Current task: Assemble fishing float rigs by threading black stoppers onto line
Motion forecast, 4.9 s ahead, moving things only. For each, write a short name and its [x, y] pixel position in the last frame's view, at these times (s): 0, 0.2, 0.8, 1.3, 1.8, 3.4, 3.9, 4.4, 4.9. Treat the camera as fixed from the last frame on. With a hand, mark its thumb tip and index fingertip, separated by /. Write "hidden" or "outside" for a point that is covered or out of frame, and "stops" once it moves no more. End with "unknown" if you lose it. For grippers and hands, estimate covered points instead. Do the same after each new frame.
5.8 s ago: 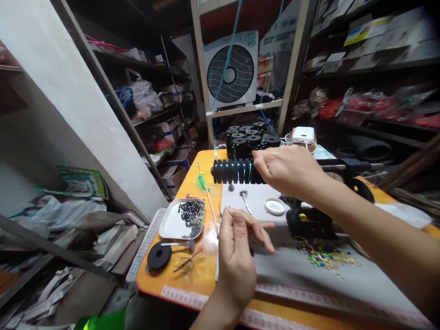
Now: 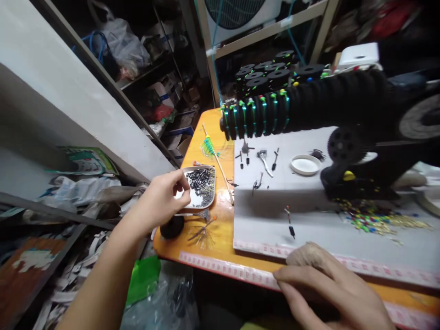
fishing line rig with black sinker and float seat: [291, 227] [297, 235] [298, 237] [296, 237] [294, 237] hidden hidden [296, 222] [295, 230]
left hand: [187, 197]/[190, 198] [255, 271]/[264, 275] [294, 308]/[286, 301] [292, 309]/[288, 306] [290, 307]/[286, 304] unknown
right hand: [290, 279]/[284, 290] [300, 289]/[293, 298] [315, 318]/[313, 318] [315, 322]/[312, 320] [313, 321]/[309, 320] [410, 268]/[401, 242] [392, 280]/[368, 256] [392, 316]/[384, 319] [348, 322]/outside

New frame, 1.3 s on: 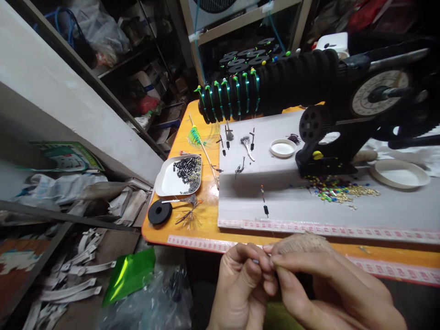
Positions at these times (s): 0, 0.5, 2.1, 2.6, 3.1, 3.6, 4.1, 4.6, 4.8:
fishing line rig with black sinker and float seat: [265, 206] [264, 207] hidden hidden [269, 196] [268, 204] [264, 203] [259, 200] [268, 202]
right hand: [278, 272]/[273, 268] [277, 272]/[271, 268] [355, 225]/[350, 205] [341, 235]/[324, 218] [337, 260]/[330, 262] [304, 269]/[311, 274] [301, 272]/[307, 280] [302, 280]/[297, 288] [316, 293]/[313, 308]

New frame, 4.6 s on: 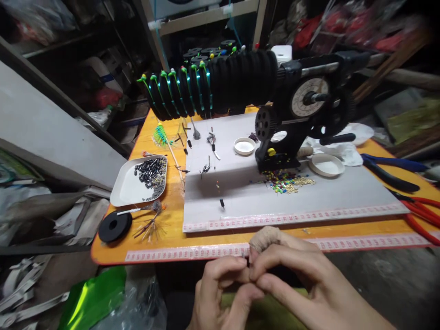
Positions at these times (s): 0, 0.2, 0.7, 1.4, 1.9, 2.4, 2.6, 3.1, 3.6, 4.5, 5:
fishing line rig with black sinker and float seat: [221, 200] [229, 201] [233, 216] [231, 222] [240, 221] [235, 209] [237, 220] [251, 218] [242, 210] [214, 208] [215, 201]
left hand: [254, 289]/[238, 264] [255, 287]/[254, 282] [246, 268]/[256, 270] [257, 276]/[232, 254] [263, 294]/[278, 268] [238, 259]/[239, 246] [235, 257]/[233, 251] [238, 251]/[233, 242] [266, 251]/[291, 235] [230, 235]/[237, 246] [236, 228]/[245, 232]
right hand: [258, 274]/[253, 284] [268, 284]/[264, 302] [271, 280]/[271, 286] [260, 265]/[269, 269] [256, 258]/[271, 265] [265, 252]/[260, 248] [264, 263]/[266, 256] [282, 259]/[290, 270] [296, 249]/[302, 257] [269, 240]/[266, 247] [267, 242]/[247, 246]

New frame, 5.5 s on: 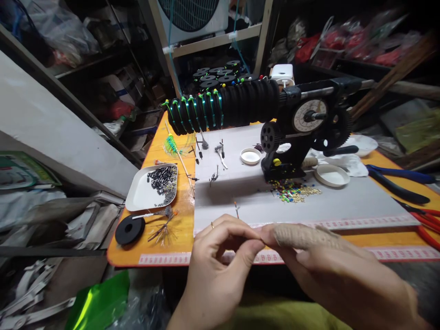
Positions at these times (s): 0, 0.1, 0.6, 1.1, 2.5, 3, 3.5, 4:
fishing line rig with black sinker and float seat: [237, 211] [236, 209] [234, 207] [225, 211] [230, 214] [231, 219] [232, 224] [236, 223]
left hand: [257, 237]/[263, 245] [255, 233]/[258, 242] [253, 234]/[254, 245] [252, 242]/[259, 246] [249, 249]/[256, 246] [248, 247]/[251, 251] [249, 250]/[251, 255] [245, 248]/[244, 252]
right hand: [284, 245]/[279, 257] [281, 240]/[274, 235] [267, 246]/[255, 251] [263, 242]/[260, 245] [269, 244]/[264, 249] [262, 245]/[258, 255] [257, 253]/[261, 262] [271, 249]/[256, 248]

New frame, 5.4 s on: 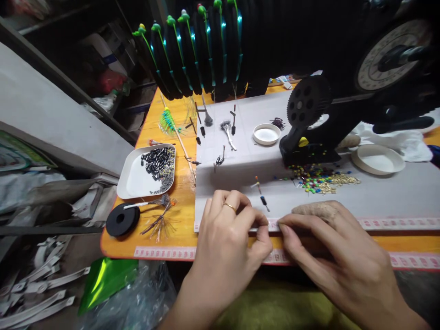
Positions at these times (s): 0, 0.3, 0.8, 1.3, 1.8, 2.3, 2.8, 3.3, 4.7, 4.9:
fishing line rig with black sinker and float seat: [263, 198] [273, 200] [278, 200] [287, 198] [289, 199] [289, 198] [288, 212] [288, 225] [269, 227] [283, 233]
left hand: [257, 224]/[264, 228] [265, 223]/[271, 226] [265, 223]/[270, 228] [261, 221]/[269, 225] [262, 221]/[269, 225] [262, 222]/[270, 226] [275, 254]/[298, 266] [345, 256]/[360, 273] [301, 241]/[319, 250] [302, 247]/[341, 263]
right hand: [287, 229]/[284, 227] [297, 227]/[293, 226] [303, 225]/[296, 223] [314, 224]/[308, 222] [315, 227]/[307, 222] [313, 228]/[307, 223] [331, 254]/[330, 262] [343, 291]/[340, 311] [355, 290]/[338, 283] [327, 284]/[316, 281]

